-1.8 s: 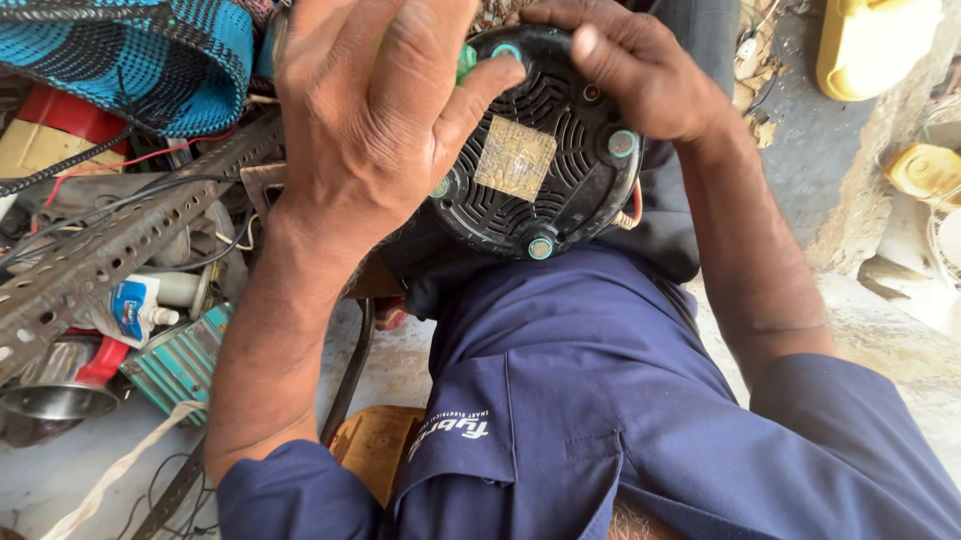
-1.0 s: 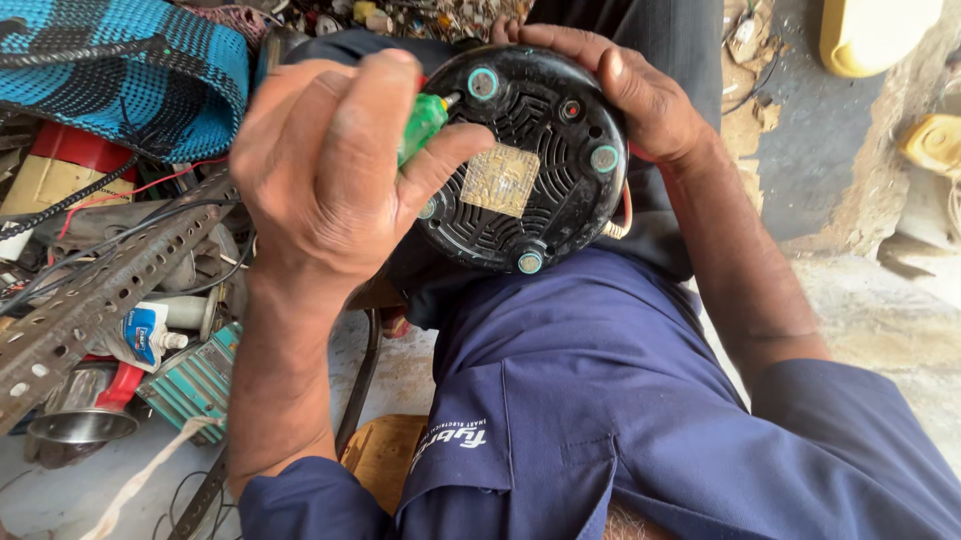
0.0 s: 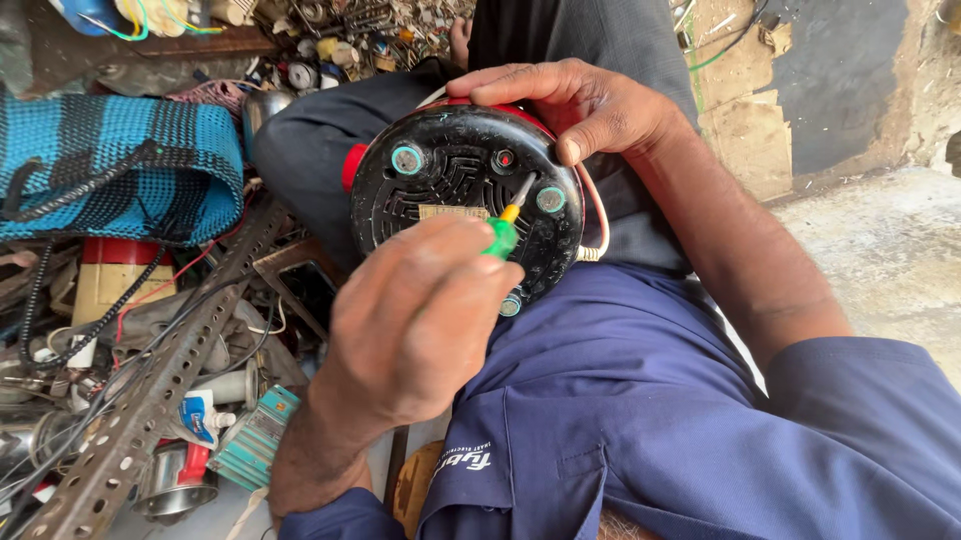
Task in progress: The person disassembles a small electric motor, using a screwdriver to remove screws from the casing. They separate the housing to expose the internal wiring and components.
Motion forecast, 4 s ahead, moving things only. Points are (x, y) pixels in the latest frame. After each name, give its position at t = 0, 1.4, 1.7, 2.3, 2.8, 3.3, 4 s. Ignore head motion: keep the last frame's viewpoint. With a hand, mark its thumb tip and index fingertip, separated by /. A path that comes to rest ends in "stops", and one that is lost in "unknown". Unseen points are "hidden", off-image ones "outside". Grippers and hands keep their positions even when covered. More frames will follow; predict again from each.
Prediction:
green-handled screwdriver: (500, 235) hidden (582, 288) (561, 237) (523, 252) (529, 213) (535, 171)
black round vented base cover: (463, 192) (525, 268) (526, 271) (523, 269) (387, 286) (403, 233) (411, 251)
red motor housing with wiring: (488, 110) (575, 203) (579, 207) (569, 211) (339, 242) (341, 211) (345, 223)
left hand: (516, 269)/(486, 257) (572, 255)/(614, 202) (598, 274)/(648, 240) (572, 228)/(571, 208) (559, 246)/(536, 170) (523, 166)/(509, 123) (534, 177)/(521, 160)
right hand: (570, 162)/(491, 105) (554, 166)/(480, 115) (559, 170)/(476, 120) (543, 177)/(468, 119) (515, 319)/(492, 217) (407, 205)/(443, 210) (507, 192)/(529, 220)

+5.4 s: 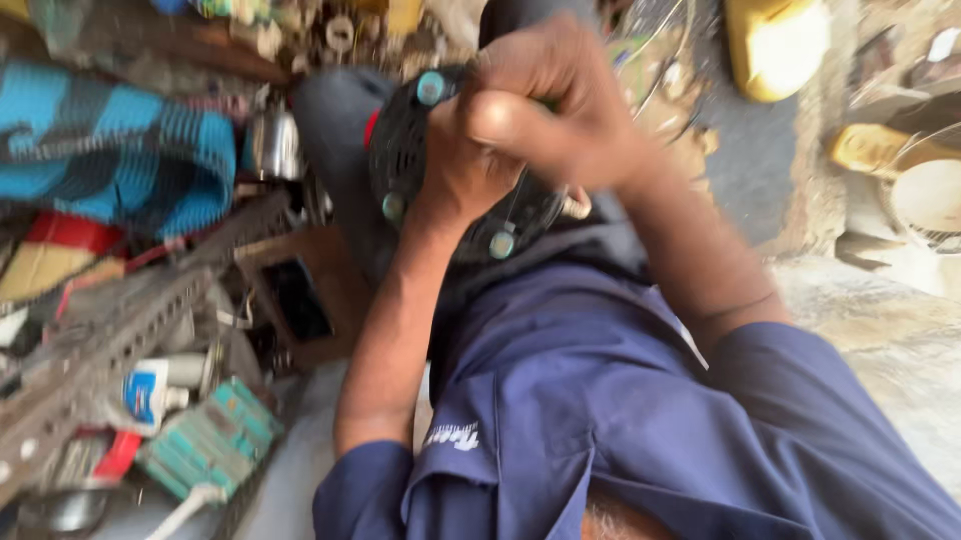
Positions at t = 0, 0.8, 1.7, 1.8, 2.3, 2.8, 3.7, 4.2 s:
green-handled screwdriver: (547, 105) (527, 117) (524, 116) (532, 112) (409, 185) (478, 268) (531, 246) (502, 241)
black round vented base cover: (420, 162) (478, 223) (498, 199) (487, 208) (473, 140) (469, 148) (451, 160) (444, 177)
red motor housing with wiring: (371, 129) (383, 142) (376, 122) (374, 122) (377, 116) (370, 119) (361, 142) (339, 164)
left hand: (543, 119)/(534, 100) (529, 139)/(519, 123) (551, 113)/(535, 86) (543, 110)/(541, 90) (503, 178)/(497, 170) (527, 243)/(516, 221) (540, 237)/(516, 220) (463, 192)/(444, 189)
right hand: (466, 111)/(496, 127) (448, 115)/(464, 114) (567, 136)/(607, 60) (545, 164)/(584, 81) (535, 172)/(567, 89) (535, 171)/(568, 90) (519, 297)/(513, 206) (519, 281)/(506, 246)

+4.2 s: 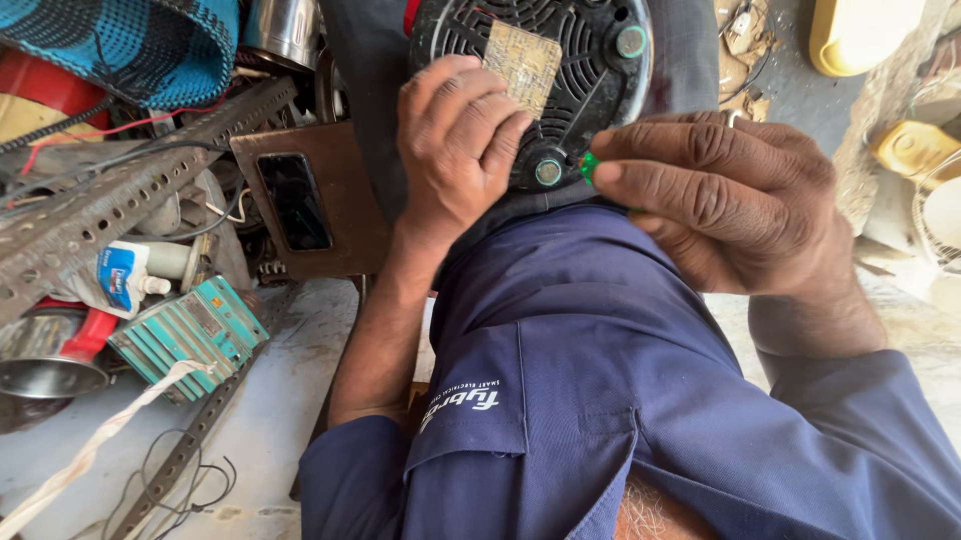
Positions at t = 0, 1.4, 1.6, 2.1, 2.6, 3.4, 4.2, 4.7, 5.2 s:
green-handled screwdriver: (592, 166) (632, 219) (658, 225) (649, 6) (646, 96) (718, 99) (718, 83) (778, 37) (670, 27)
black round vented base cover: (535, 72) (503, 88) (500, 83) (513, 81) (518, 124) (516, 104) (438, 68) (305, 139) (308, 123)
red motor housing with wiring: (411, 15) hidden (396, 24) (413, 10) (500, 19) (505, 2) (622, 6) (529, 63) (521, 51)
left hand: (528, 108)/(508, 98) (506, 104)/(475, 71) (475, 93)/(393, 28) (467, 100)/(402, 32) (484, 140)/(443, 81) (470, 90)/(433, 53) (315, 63)/(320, 13) (232, 151)/(252, 107) (247, 136)/(263, 90)
right hand: (594, 221)/(600, 172) (630, 247)/(609, 224) (623, 252)/(619, 227) (592, 12)/outside (593, 91)/(637, 46) (629, 127)/(661, 60) (686, 95)/(652, 55) (711, 13)/outside (644, 26)/(651, 12)

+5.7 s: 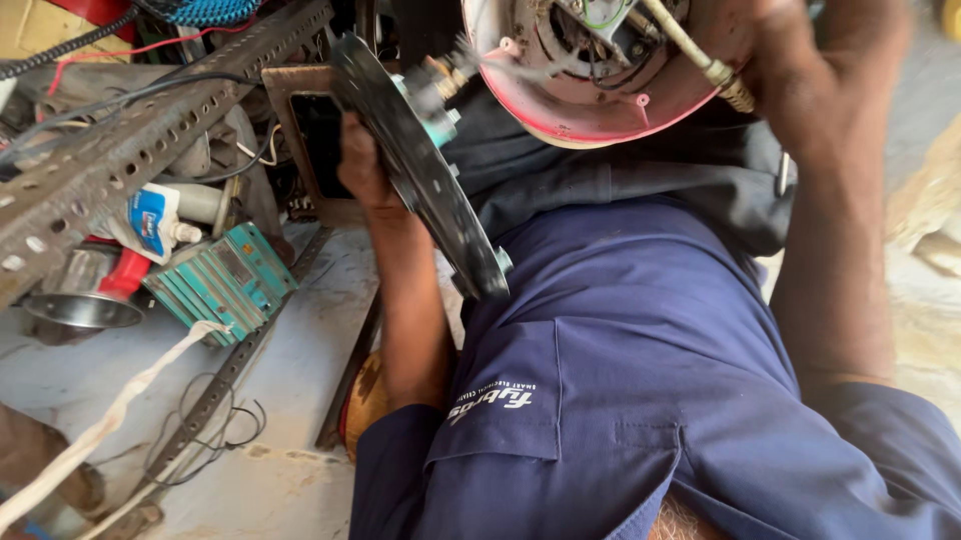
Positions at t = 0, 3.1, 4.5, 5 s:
black round vented base cover: (417, 168) (510, 179) (464, 202) (413, 159)
red motor housing with wiring: (604, 45) (635, 14) stops
left hand: (349, 131)/(372, 88) (412, 144)/(427, 84) (387, 206)/(370, 137) (342, 132)/(371, 100)
right hand: outside/(783, 2) outside (595, 168)/(591, 98) (503, 99)/(499, 18)

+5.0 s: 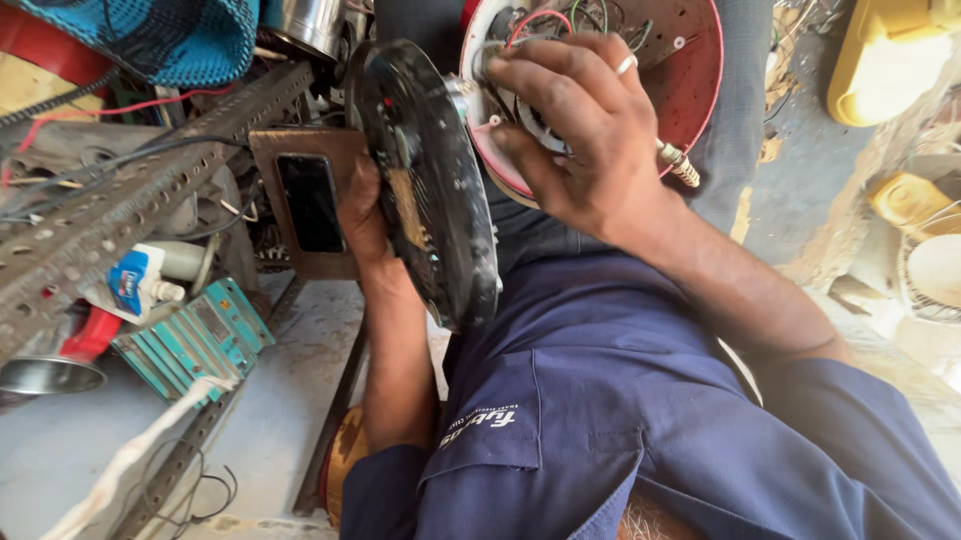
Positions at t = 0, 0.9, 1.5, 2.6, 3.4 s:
black round vented base cover: (423, 186) (434, 200) (462, 199) (438, 196) (304, 181)
left hand: (364, 162)/(390, 136) (386, 161)/(415, 120) (394, 153)/(428, 123) (401, 151)/(426, 136) (241, 188)/(266, 144)
right hand: (507, 130)/(509, 68) (496, 149)/(509, 121) (530, 123)/(533, 122) (520, 118)/(482, 104) (577, 35)/(558, 56)

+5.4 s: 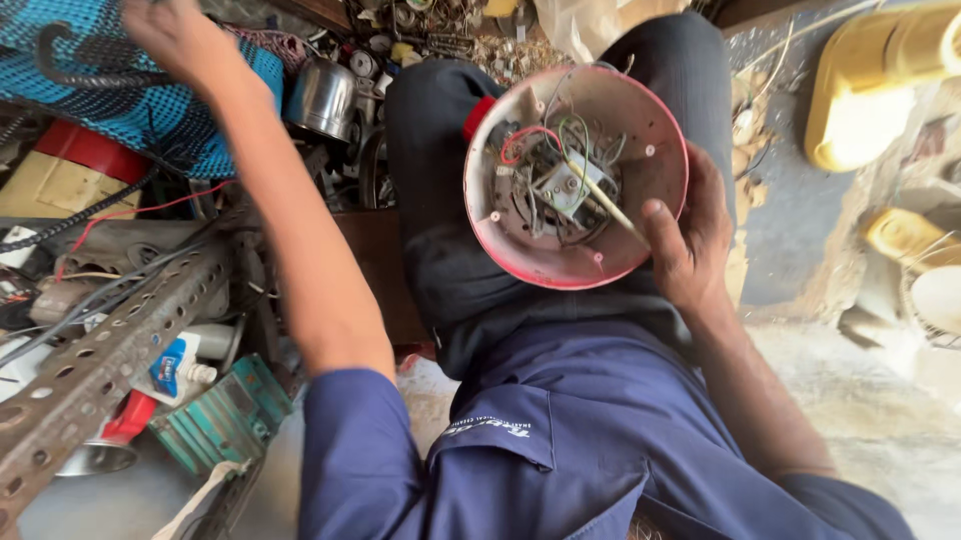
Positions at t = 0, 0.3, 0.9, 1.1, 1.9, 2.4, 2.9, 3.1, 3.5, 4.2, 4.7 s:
red motor housing with wiring: (575, 177) (578, 178) (566, 220) (574, 208) (590, 213) (590, 215) (587, 217) (584, 217) (594, 225) (588, 227) (609, 221)
left hand: outside (484, 154)/(474, 103) (499, 265)/(470, 211) (501, 262)/(469, 208) (508, 235)/(521, 214) (505, 224)/(517, 194) (485, 224)/(482, 210) (466, 212)/(458, 184) (488, 213)/(487, 181) (509, 245)/(502, 199) (516, 193)/(528, 185)
right hand: (651, 209)/(677, 150) (665, 220)/(677, 149) (568, 237)/(558, 190) (531, 269)/(518, 232) (587, 255)/(564, 240) (583, 257)/(565, 236) (585, 252)/(569, 231) (590, 251)/(573, 229) (597, 255)/(584, 239) (585, 258)/(572, 244) (569, 262)/(546, 237)

